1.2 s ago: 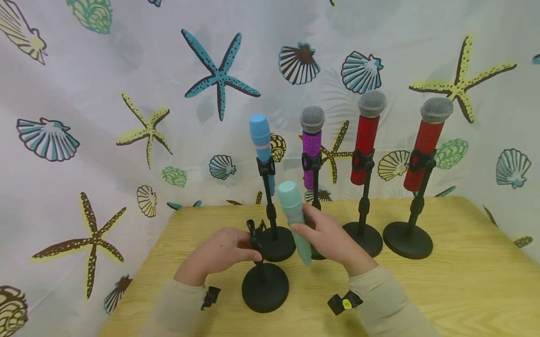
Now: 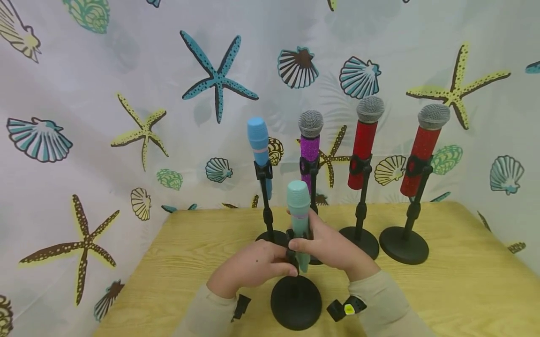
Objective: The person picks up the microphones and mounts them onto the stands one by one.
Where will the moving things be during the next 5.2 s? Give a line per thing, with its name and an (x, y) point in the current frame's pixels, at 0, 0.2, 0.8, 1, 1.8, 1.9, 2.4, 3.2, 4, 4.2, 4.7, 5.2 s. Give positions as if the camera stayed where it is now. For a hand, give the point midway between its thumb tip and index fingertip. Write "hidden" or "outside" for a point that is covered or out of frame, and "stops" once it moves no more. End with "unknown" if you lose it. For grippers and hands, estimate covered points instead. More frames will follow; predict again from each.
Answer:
mint green toy microphone: (300, 221) (300, 220) (294, 225) (294, 226) (297, 215) (294, 211) (294, 211) (294, 211) (294, 211) (288, 189) (285, 175) (287, 174)
black microphone stand: (295, 282) (295, 282) (295, 284) (295, 284) (299, 273) (298, 270) (296, 268) (296, 269) (297, 268) (295, 258) (292, 252) (293, 251)
left hand: (294, 267) (295, 267) (295, 268) (295, 268) (297, 258) (298, 256) (302, 248) (298, 250) (296, 242) (294, 227) (291, 218) (293, 217)
right hand: (291, 218) (290, 220) (284, 228) (285, 230) (297, 223) (302, 232) (305, 284) (303, 283) (293, 255) (293, 256) (289, 256) (290, 251)

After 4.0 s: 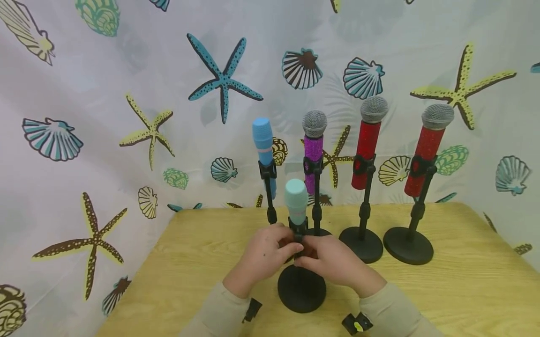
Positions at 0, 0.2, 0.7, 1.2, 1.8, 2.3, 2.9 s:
mint green toy microphone: (297, 209) (292, 188) (289, 175) (291, 173) (291, 173) (289, 174) hidden
black microphone stand: (300, 267) (298, 257) (295, 250) (296, 249) (295, 248) (295, 249) hidden
left hand: (299, 241) (297, 226) (295, 217) (296, 216) (295, 215) (288, 232) unknown

